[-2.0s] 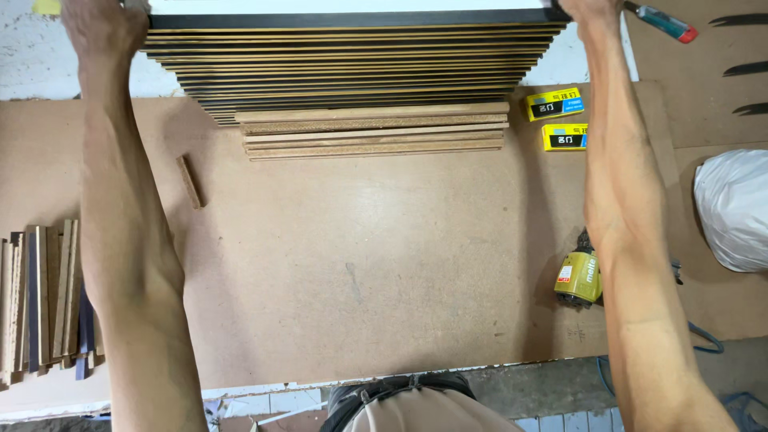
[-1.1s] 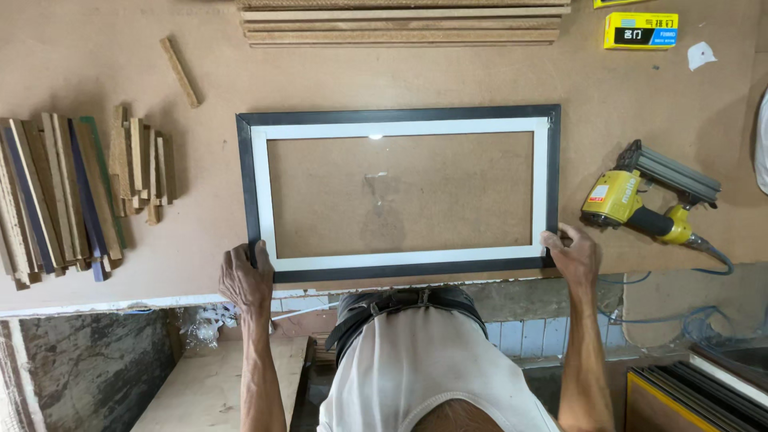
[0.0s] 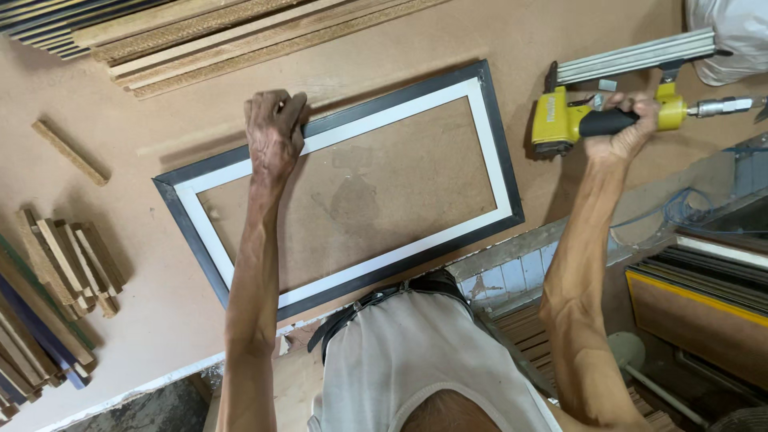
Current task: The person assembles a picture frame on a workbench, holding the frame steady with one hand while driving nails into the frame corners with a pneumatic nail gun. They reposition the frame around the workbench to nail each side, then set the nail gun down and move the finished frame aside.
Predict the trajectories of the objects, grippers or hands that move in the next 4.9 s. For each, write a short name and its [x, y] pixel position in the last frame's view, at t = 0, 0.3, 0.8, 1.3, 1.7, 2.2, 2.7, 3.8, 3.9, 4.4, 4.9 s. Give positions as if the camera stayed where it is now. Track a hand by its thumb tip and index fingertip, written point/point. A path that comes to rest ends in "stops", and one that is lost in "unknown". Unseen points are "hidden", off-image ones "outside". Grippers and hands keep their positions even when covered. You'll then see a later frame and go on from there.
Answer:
yellow pneumatic nail gun: [588, 112] [576, 109] [568, 108] [564, 109] [560, 110] [560, 112] [561, 111] [481, 129] [480, 129] [484, 132] [396, 166]
long thin wooden strip: [306, 110] [326, 131] [324, 131] [320, 138] [320, 142] [329, 136] [325, 138] [320, 146] [319, 148] [319, 148] [324, 136]
left hand: [302, 111]/[301, 94] [311, 142]/[312, 127] [309, 138]/[312, 129] [305, 151]/[305, 138] [306, 150]/[307, 139] [316, 146]/[316, 135] [384, 120]/[379, 103] [424, 98]/[426, 93] [423, 98]/[427, 94] [424, 96]/[427, 91] [330, 134]/[327, 126]
right hand: [648, 92]/[647, 102] [614, 96]/[619, 104] [595, 99]/[611, 90] [597, 101]/[617, 85] [595, 103]/[617, 83] [592, 100]/[610, 89] [588, 99]/[605, 87] [498, 140]/[508, 136] [499, 142]/[507, 138] [502, 147]/[511, 140] [427, 172]/[434, 161]

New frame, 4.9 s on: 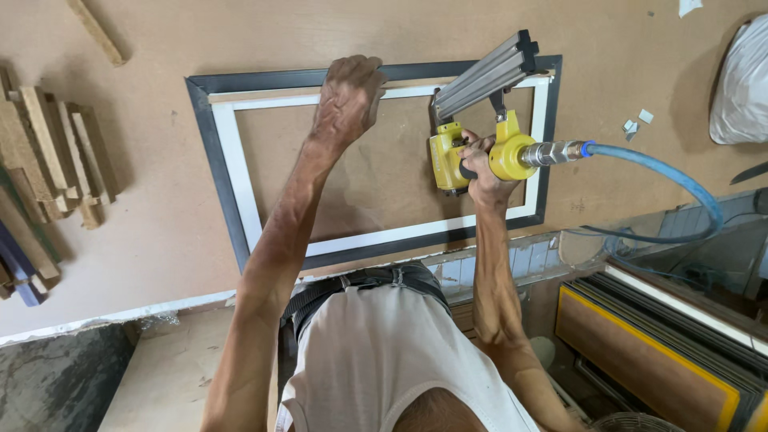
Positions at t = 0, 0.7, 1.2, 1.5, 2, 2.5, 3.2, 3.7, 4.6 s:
yellow pneumatic nail gun: [474, 139] [462, 145] [362, 145] [354, 144] [366, 146] [385, 127] [357, 120] [312, 87] [279, 81]
long thin wooden strip: [378, 86] [389, 89] [403, 79] [401, 85] [383, 83] [384, 75] stops
short wooden strip: [94, 26] [94, 26] [94, 26] [94, 26] [94, 26] [87, 31] [213, 131] [217, 116] [228, 117]
left hand: [385, 87]/[385, 77] [385, 88]/[388, 85] [271, 89]/[279, 76] [282, 91]/[291, 72] [274, 90]/[268, 69] [112, 58]/[83, 17] [224, 133]/[211, 128] [226, 127]/[210, 122] [230, 128]/[218, 121]
right hand: [474, 154]/[486, 145] [465, 163]/[475, 153] [363, 160]/[373, 151] [358, 161]/[367, 149] [375, 163]/[385, 151] [391, 134]/[403, 119] [367, 135]/[371, 134] [326, 101]/[331, 92] [296, 96]/[301, 93]

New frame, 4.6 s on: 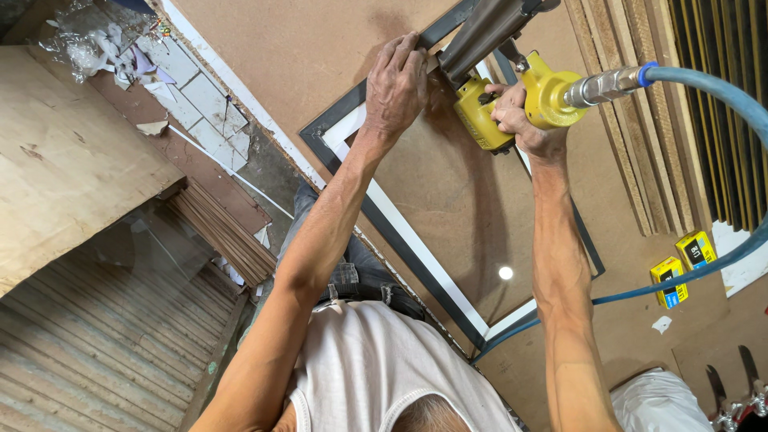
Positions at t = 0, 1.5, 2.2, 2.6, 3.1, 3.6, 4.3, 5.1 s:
yellow pneumatic nail gun: [510, 90] [510, 99] [513, 96] [500, 102] [482, 126] [448, 139] [439, 132] [474, 182]
short wooden strip: hidden hidden [385, 82] [385, 79] [367, 101] [372, 103] [371, 101] [377, 93]
right hand: [503, 109]/[509, 112] [505, 114]/[517, 117] [515, 114]/[526, 105] [505, 118]/[515, 115] [481, 145]/[492, 148] [450, 160]/[457, 163] [441, 155]/[447, 157] [475, 205]/[484, 203]

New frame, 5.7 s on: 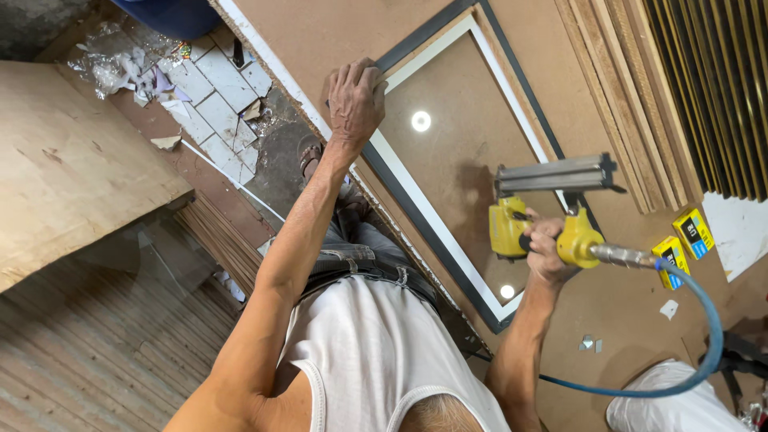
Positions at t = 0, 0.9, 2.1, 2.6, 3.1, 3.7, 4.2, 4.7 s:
black picture frame with white inner border: [462, 162] [462, 162] [453, 173] hidden hidden [458, 206] [458, 191] [458, 191]
yellow pneumatic nail gun: [540, 222] [453, 110] [553, 361] [535, 368] [535, 367] [531, 372] stops
long thin wooden strip: hidden hidden hidden hidden hidden [613, 113] [611, 112] [565, 137]
short wooden strip: [394, 76] [397, 93] [577, 277] stops
left hand: [382, 85]/[377, 74] [381, 99]/[377, 88] [367, 69]/[364, 43] unknown
right hand: [538, 235]/[548, 233] [455, 131]/[462, 131] [545, 359]/[555, 366] [532, 367]/[540, 373] [530, 365]/[533, 372] [525, 376]/[538, 378] [535, 382]/[556, 385] [533, 387]/[546, 391]

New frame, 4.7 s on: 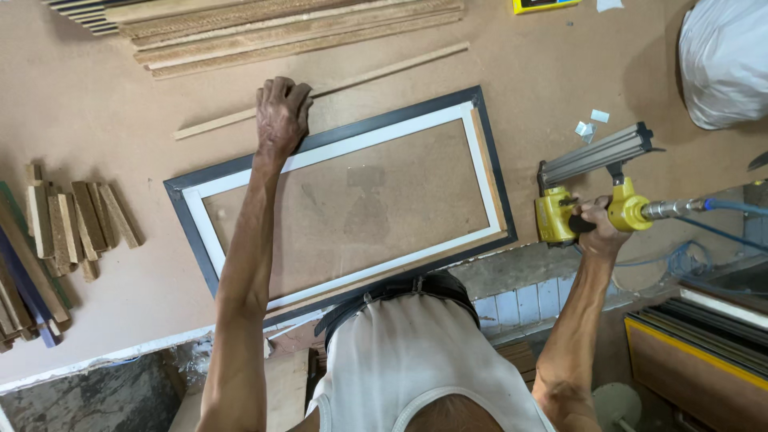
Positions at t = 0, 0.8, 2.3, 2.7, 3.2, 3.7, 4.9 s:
yellow pneumatic nail gun: [582, 202] [586, 202] [493, 151] [493, 153] [419, 170] [419, 169] [314, 203]
long thin wooden strip: [322, 91] [327, 147] [323, 156] [322, 157] [329, 147] [331, 149] [345, 143]
left hand: [312, 89]/[309, 81] [317, 153]/[319, 143] [406, 130]/[408, 123] [405, 130]/[407, 122] [346, 145]/[344, 136] [341, 143]/[343, 141] [256, 170]/[263, 162]
right hand: [592, 209]/[605, 198] [591, 208]/[605, 197] [497, 162]/[504, 159] [495, 169]/[502, 167] [421, 185]/[428, 185] [423, 185]/[428, 176] [320, 217]/[323, 207]

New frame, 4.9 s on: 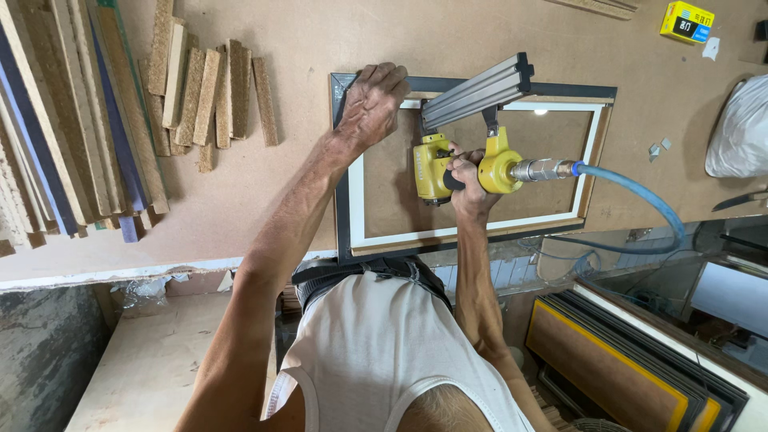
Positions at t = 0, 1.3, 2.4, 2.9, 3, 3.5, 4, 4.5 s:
yellow pneumatic nail gun: [462, 150] [522, 331] [586, 181] [580, 144] [577, 142] [577, 146] [583, 137] [561, 125]
long thin wooden strip: [486, 98] [479, 79] stops
short wooden strip: hidden hidden hidden hidden hidden [345, 140] [364, 118] [370, 109]
left hand: [389, 94]/[401, 87] [423, 86]/[428, 80] [437, 89]/[449, 71] [323, 44]/[317, 26] [192, 46]/[181, 27] [345, 134]/[339, 120] [365, 124]/[358, 122] [372, 123]/[365, 120]
right hand: [462, 166]/[472, 157] [513, 337]/[520, 342] [584, 199]/[596, 189] [592, 158]/[603, 152] [587, 156]/[598, 151] [586, 161]/[599, 154] [589, 152]/[601, 144] [570, 143]/[580, 130]

